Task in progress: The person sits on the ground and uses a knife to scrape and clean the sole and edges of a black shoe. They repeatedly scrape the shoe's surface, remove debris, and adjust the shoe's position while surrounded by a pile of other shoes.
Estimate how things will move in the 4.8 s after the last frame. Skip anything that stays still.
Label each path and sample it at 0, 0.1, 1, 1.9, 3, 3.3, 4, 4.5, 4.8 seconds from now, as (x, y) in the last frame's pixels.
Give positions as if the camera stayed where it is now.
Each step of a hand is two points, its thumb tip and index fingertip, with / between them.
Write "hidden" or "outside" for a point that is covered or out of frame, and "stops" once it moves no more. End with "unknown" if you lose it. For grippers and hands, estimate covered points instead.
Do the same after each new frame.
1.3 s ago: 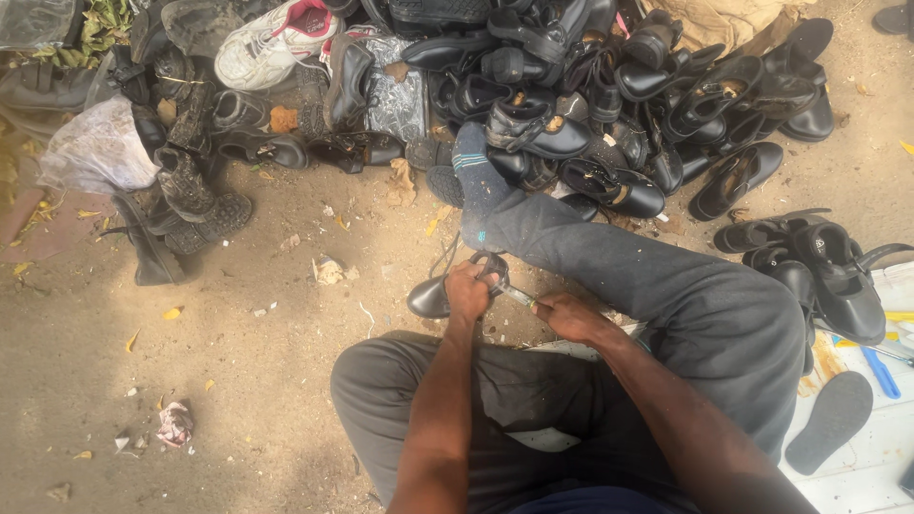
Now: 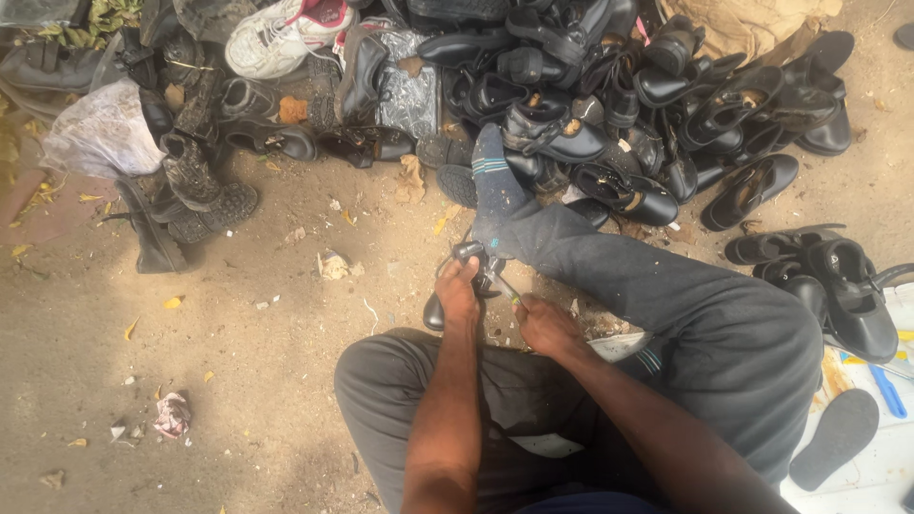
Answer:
black lace-up shoe: (460, 283) (461, 284) (461, 281) (471, 267) (486, 281) (486, 274) (498, 270) (504, 272) (508, 273)
knife: (513, 291) (504, 288) (501, 305) (513, 291) (492, 371) (500, 369) (545, 315) (540, 336) (523, 376)
left hand: (475, 266)/(474, 258) (474, 264)/(473, 256) (461, 262)/(464, 252) (492, 293)/(480, 272) (486, 268)/(491, 260) (492, 267)/(478, 252) (519, 284)/(514, 283) (523, 289)/(524, 286) (514, 284)/(516, 280)
right hand: (517, 306)/(526, 313) (502, 296)/(508, 298) (502, 323)/(508, 325) (516, 302)/(522, 302) (500, 388)/(501, 379) (515, 388)/(521, 390) (553, 338)/(553, 335) (542, 352)/(540, 358) (524, 394)/(528, 389)

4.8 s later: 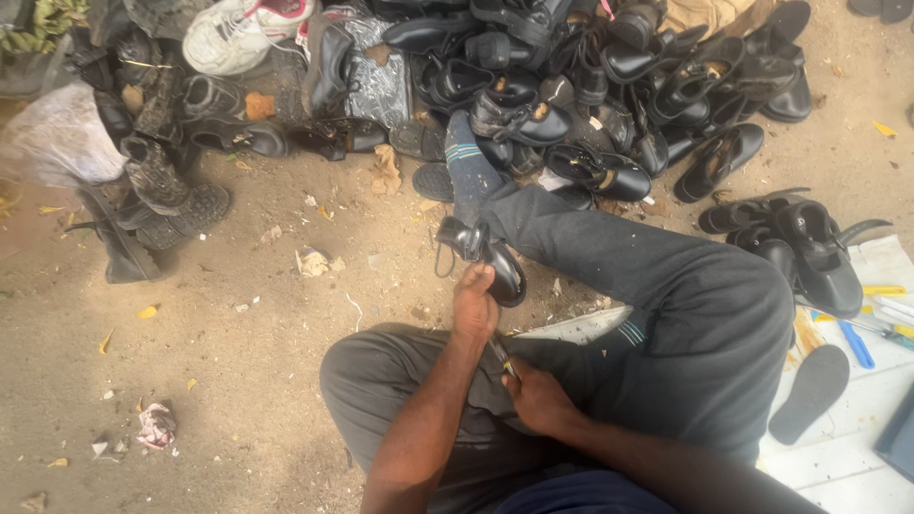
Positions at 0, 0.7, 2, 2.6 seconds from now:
black lace-up shoe: (483, 258) (437, 285) (400, 275) (449, 269)
knife: (504, 358) (463, 273) (512, 300) (495, 279)
left hand: (490, 269)/(491, 265) (455, 286)/(436, 283) (427, 278)/(408, 271) (450, 269)/(441, 265)
right hand: (507, 376)/(510, 371) (476, 287)/(472, 268) (526, 306)/(519, 295) (514, 294)/(504, 278)

